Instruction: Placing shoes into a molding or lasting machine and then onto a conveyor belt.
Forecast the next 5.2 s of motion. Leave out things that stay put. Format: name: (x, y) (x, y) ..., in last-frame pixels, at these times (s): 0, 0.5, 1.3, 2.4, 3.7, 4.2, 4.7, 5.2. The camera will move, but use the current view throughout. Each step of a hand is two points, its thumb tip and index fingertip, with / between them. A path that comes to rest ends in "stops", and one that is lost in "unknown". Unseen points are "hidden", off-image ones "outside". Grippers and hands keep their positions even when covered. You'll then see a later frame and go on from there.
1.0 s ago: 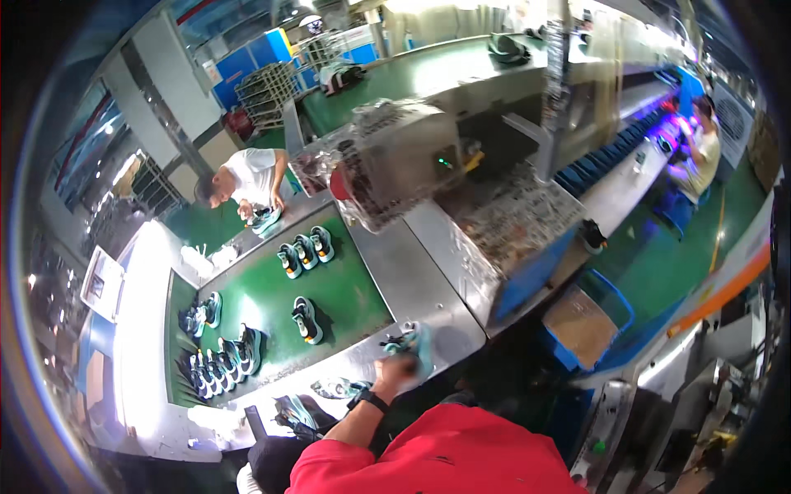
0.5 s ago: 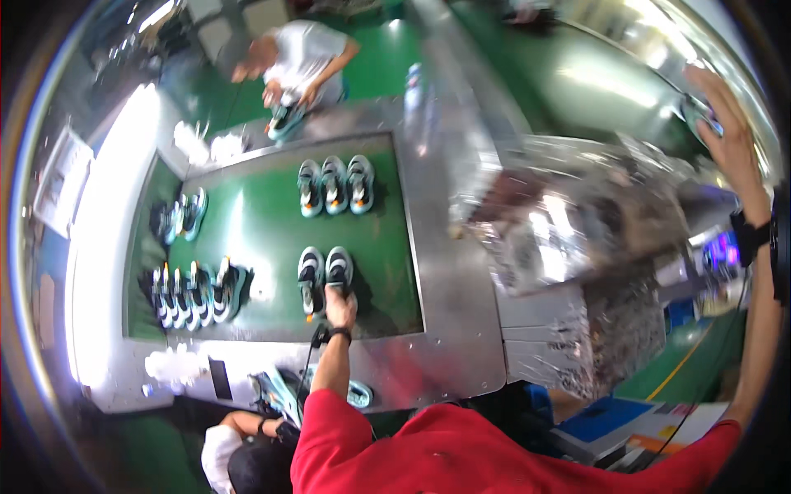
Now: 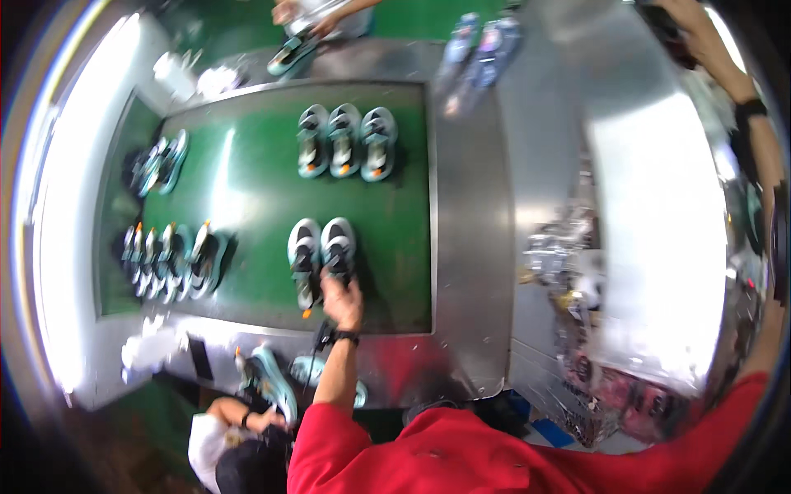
teal and black sneaker: (674, 35) (762, 232) outside outside outside hidden hidden hidden
teal and black sneaker: hidden hidden outside outside (504, 490) (439, 328) (398, 147) hidden
teal and black sneaker: hidden hidden hidden hidden (727, 127) (727, 127) (735, 162) (710, 120)
left hand: (352, 280)/(326, 267) (456, 332)/(454, 306) outside outside (476, 462)/(473, 452) (425, 310)/(420, 301) (403, 164)/(382, 149) (486, 373)/(486, 378)

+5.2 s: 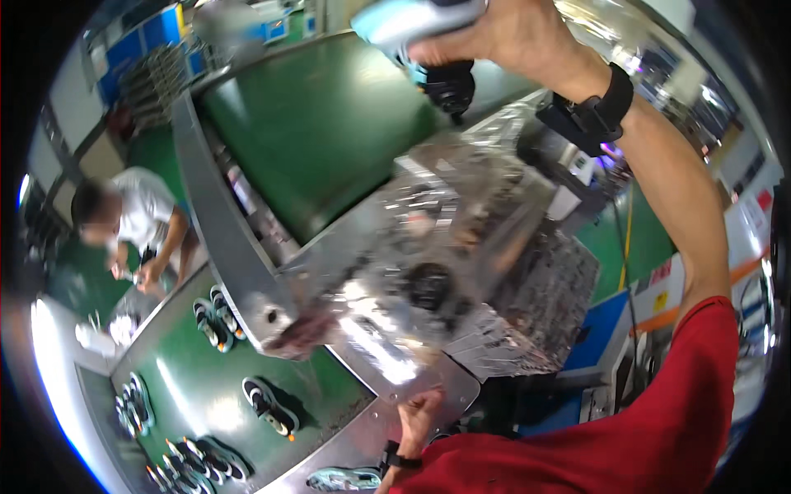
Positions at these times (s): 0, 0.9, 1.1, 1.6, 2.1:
teal and black sneaker: (426, 43) (624, 401) (623, 458) outside (655, 448)
teal and black sneaker: hidden (687, 468) (687, 468) (669, 430) (685, 431)
left hand: (433, 394)/(437, 396) (666, 434)/(669, 418) (665, 461)/(664, 446) (656, 442)/(663, 423) (664, 433)/(661, 430)
right hand: (415, 53)/outside (670, 444)/(678, 433) (653, 477)/(658, 475) outside (676, 442)/(676, 447)

